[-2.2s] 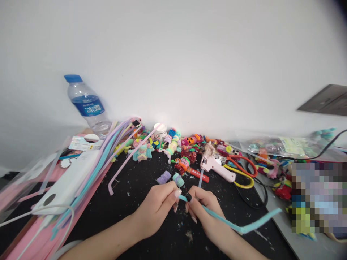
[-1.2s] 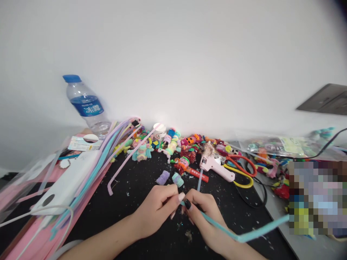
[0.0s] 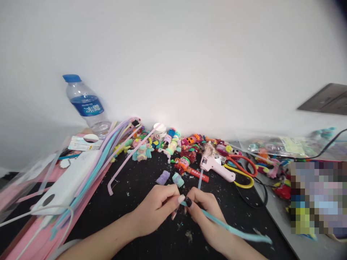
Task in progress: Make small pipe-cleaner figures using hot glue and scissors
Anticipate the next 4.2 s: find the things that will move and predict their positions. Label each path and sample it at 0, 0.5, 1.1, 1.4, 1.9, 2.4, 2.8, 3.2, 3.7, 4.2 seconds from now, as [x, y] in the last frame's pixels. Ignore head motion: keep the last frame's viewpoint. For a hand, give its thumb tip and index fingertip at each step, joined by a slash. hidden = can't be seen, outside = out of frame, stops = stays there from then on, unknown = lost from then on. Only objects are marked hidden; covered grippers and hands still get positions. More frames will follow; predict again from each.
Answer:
light blue pipe cleaner: [228, 227] [230, 222] [238, 229] [235, 242] [231, 234] [239, 211] [233, 200] [234, 206] [224, 207] [201, 183]
left hand: [184, 196]/[174, 212] [184, 196]/[177, 211] [185, 194]/[178, 205] [182, 198]/[175, 212] [187, 203]/[181, 210] [184, 199]/[179, 209] [184, 202]/[183, 213] [177, 196]/[172, 211] [181, 202]/[180, 202] [187, 212]/[179, 219]
right hand: [187, 200]/[191, 216] [190, 194]/[196, 208] [190, 196]/[197, 211] [189, 200]/[197, 213] [188, 202]/[194, 217] [191, 193]/[197, 210] [190, 194]/[196, 210] [188, 197]/[195, 216] [188, 195]/[196, 213] [187, 193]/[194, 210]

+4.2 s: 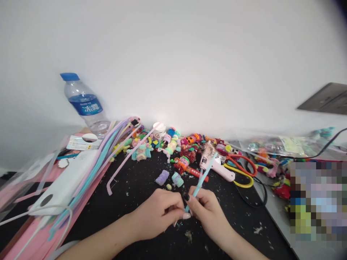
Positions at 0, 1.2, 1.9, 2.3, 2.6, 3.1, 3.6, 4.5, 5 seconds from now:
light blue pipe cleaner: [201, 183] [198, 178] [211, 187] [210, 175] [209, 178] [198, 174] [211, 169] [204, 172] [202, 173]
purple pipe-cleaner coil: [162, 178] [162, 178] [162, 178] [162, 178] [162, 178] [162, 178] [157, 171] [178, 190] [179, 191]
left hand: [187, 212]/[179, 219] [188, 221]/[180, 228] [184, 198]/[180, 206] [188, 206]/[186, 199] [185, 202]/[181, 209] [179, 202]/[175, 199] [163, 171]/[164, 166] [178, 182]/[181, 184] [179, 184]/[178, 188]
right hand: [186, 192]/[193, 210] [183, 205]/[191, 228] [191, 193]/[193, 215] [193, 190]/[194, 207] [187, 196]/[193, 215] [188, 195]/[195, 209] [197, 183]/[199, 196] [192, 191]/[190, 199] [190, 192]/[189, 201]

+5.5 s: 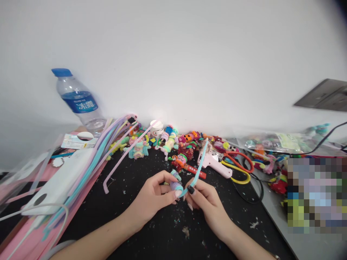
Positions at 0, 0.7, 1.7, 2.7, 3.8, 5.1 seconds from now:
light blue pipe cleaner: [198, 170] [191, 173] [203, 160] [217, 186] [192, 143] [221, 165]
purple pipe-cleaner coil: [175, 187] [178, 200] hidden [127, 178] stops
pink hot glue gun: [211, 161] [211, 161] [211, 161] [210, 160] [207, 167] [206, 175]
left hand: [182, 194]/[177, 186] [186, 206]/[180, 199] [166, 172]/[168, 171] [171, 175]/[167, 172] [156, 161]/[151, 158] [168, 174]/[167, 174]
right hand: [189, 187]/[188, 199] [185, 195]/[190, 208] [192, 182]/[189, 185] [203, 174]/[200, 163] [204, 174]/[202, 171] [200, 183]/[204, 190]

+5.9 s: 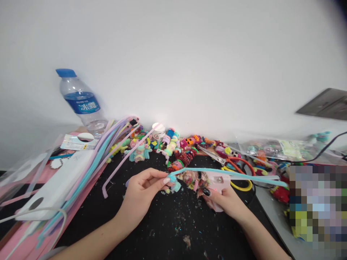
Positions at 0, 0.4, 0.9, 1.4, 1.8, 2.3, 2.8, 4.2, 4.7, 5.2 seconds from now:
light blue pipe cleaner: [225, 172] [226, 181] [224, 171] [221, 211] [220, 216] [219, 220] [217, 220] [217, 223] stops
pink hot glue gun: [209, 182] [208, 185] [212, 161] [210, 165] stops
left hand: [169, 178]/[167, 177] [167, 176]/[166, 174] [164, 171]/[162, 169] [180, 195]/[178, 189] [178, 191]/[176, 186] [178, 188]/[174, 183] [177, 188]/[174, 183] [180, 191]/[179, 188] [181, 192]/[180, 192] [180, 191]/[180, 191]
right hand: [204, 189]/[206, 196] [202, 190]/[204, 197] [212, 170]/[216, 153] [198, 190]/[193, 191] [194, 193]/[191, 196] [192, 197]/[192, 203] [190, 195]/[191, 204] [190, 197]/[191, 207] stops

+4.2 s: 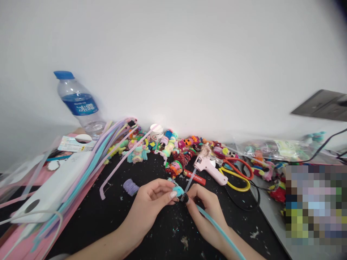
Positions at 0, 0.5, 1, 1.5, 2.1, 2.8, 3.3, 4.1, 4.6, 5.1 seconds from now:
left hand: [178, 192]/[177, 189] [178, 192]/[177, 193] [178, 192]/[178, 191] [178, 193]/[177, 194] [178, 194]/[178, 195] [178, 194]/[178, 194] [178, 193]/[178, 194] [179, 194]/[178, 196] [178, 193]/[177, 191] [178, 192]/[177, 188]

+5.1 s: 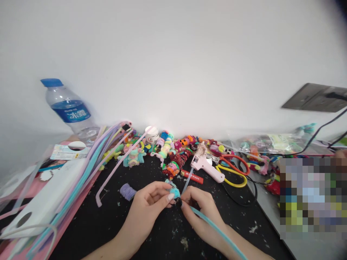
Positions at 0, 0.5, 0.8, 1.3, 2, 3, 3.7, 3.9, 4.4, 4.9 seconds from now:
light blue pipe cleaner: [213, 225] [214, 225] [212, 224] [212, 224] [211, 223] [210, 219] [212, 221] stops
left hand: [174, 193]/[174, 189] [174, 193]/[173, 188] [174, 194]/[173, 197] [174, 193]/[173, 195] [174, 193]/[173, 195] [173, 191]/[172, 193] [174, 193]/[173, 187] stops

